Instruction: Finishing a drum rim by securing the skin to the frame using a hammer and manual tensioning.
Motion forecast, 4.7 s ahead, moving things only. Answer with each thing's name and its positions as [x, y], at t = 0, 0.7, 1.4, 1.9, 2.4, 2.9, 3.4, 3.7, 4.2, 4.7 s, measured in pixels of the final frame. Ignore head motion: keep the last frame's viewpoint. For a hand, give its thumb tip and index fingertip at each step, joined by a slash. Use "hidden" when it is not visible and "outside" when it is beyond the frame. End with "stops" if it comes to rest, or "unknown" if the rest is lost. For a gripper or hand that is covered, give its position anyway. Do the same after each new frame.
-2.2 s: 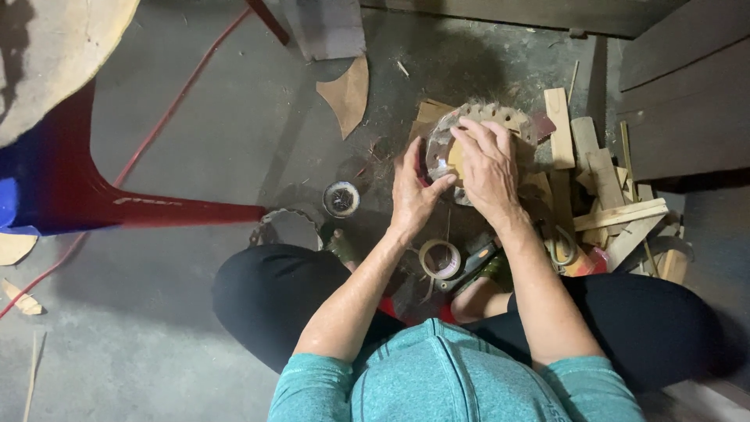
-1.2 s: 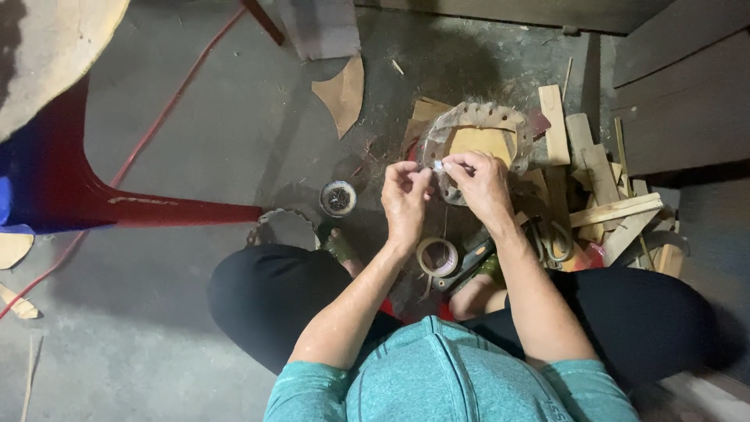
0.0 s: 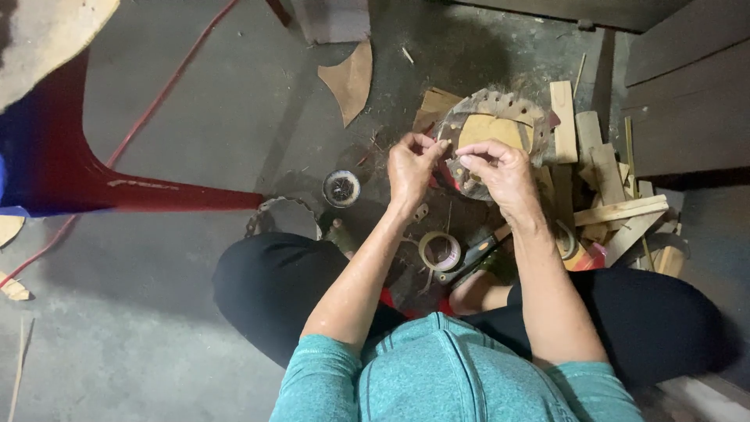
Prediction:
left hand: [447, 146]/[438, 148] [443, 140]/[430, 135] [438, 138]/[434, 136] [464, 108]/[453, 90] [461, 113]/[453, 108] [455, 125]/[450, 115] [452, 123]/[446, 113] [442, 123]/[438, 116] [446, 152]/[436, 134] [443, 161]/[430, 141]
right hand: [458, 158]/[462, 148] [450, 151]/[446, 145] [452, 149]/[449, 142] [463, 155]/[458, 144] [465, 152]/[460, 142] [458, 148]/[454, 139] [454, 148]/[449, 138] [455, 145]/[447, 139] [451, 147]/[446, 139] [445, 152]/[456, 125]

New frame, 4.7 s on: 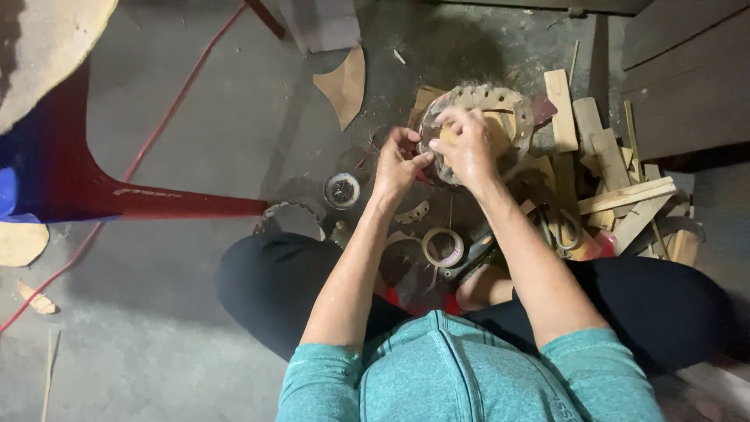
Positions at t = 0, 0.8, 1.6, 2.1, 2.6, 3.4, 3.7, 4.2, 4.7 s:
right hand: [432, 145]/[440, 117] [497, 101]/[502, 92] [472, 135]/[506, 93] [507, 133]/[543, 82] [480, 256]/[481, 259] [349, 189]/[354, 189] [343, 190]/[348, 185] [343, 185]/[348, 182] [343, 181]/[346, 183]

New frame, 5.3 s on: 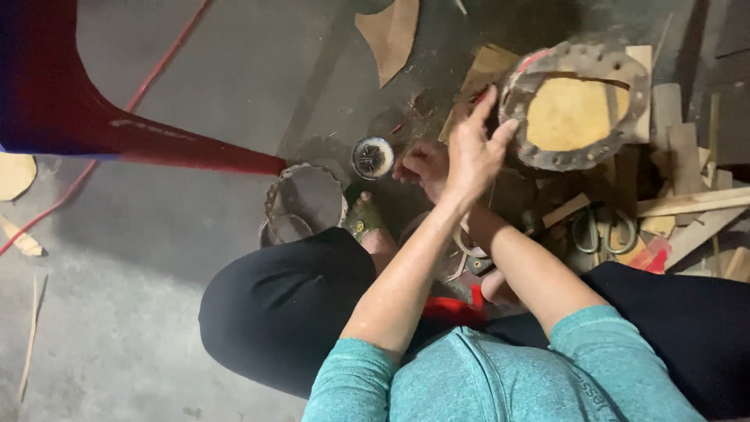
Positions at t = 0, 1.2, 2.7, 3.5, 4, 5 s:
small nail: hidden [557, 134] [510, 124] [510, 125] [509, 124] [504, 119]
left hand: [514, 126]/[496, 88] [512, 129]/[509, 115] [506, 133]/[491, 131] [510, 133]/[505, 104] [503, 140]/[486, 116] [505, 128]/[495, 101]
right hand: [402, 158]/[407, 161] [563, 139]/[563, 124] [517, 123]/[517, 120] [516, 122]/[516, 121] [514, 124]/[516, 123] [513, 117]/[510, 117]

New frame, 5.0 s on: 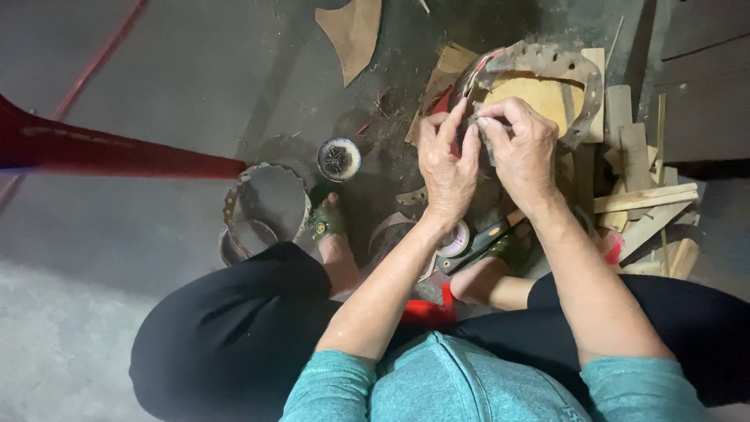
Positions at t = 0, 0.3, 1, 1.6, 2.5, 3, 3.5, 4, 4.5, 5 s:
small nail: [473, 118] [479, 112] [478, 148] [481, 124] [475, 120] hidden hidden hidden [473, 119] [470, 120]
left hand: [475, 128]/[465, 100] [467, 110]/[466, 106] [472, 110]/[468, 107] [464, 111]/[461, 103] [466, 119]/[460, 105] [456, 123]/[459, 109] [466, 130]/[454, 108] [466, 129]/[464, 120] [466, 126]/[472, 124] [466, 126]/[459, 131]
right hand: [482, 116]/[480, 116] [487, 118]/[486, 114] [485, 149]/[483, 144] [485, 127]/[486, 121] [483, 118]/[483, 116] [499, 116]/[485, 121] [481, 124]/[482, 118] [479, 122]/[484, 118] [480, 117]/[483, 118] [468, 119]/[483, 112]

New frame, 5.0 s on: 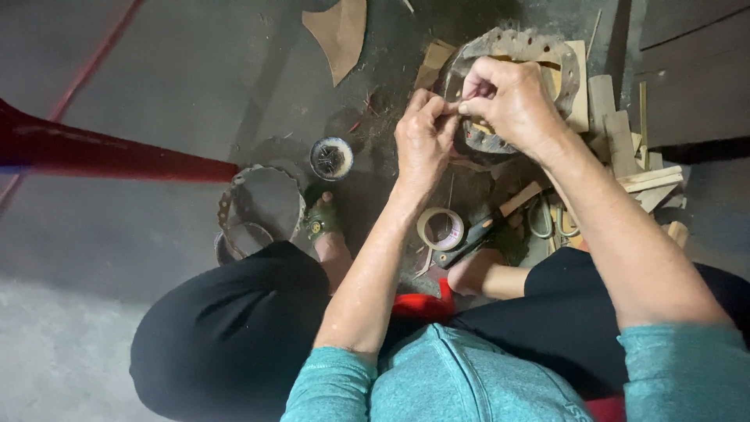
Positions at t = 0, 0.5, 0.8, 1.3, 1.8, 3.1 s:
left hand: [454, 115]/[447, 120] [458, 111]/[462, 108] [433, 114]/[429, 101] [452, 116]/[442, 108] [456, 116]/[459, 106] [446, 120]/[436, 137]
right hand: [455, 107]/[469, 100] [463, 96]/[468, 98] [462, 101]/[466, 101] [468, 103]/[469, 103] [467, 104]/[469, 107] [522, 197]/[519, 198]

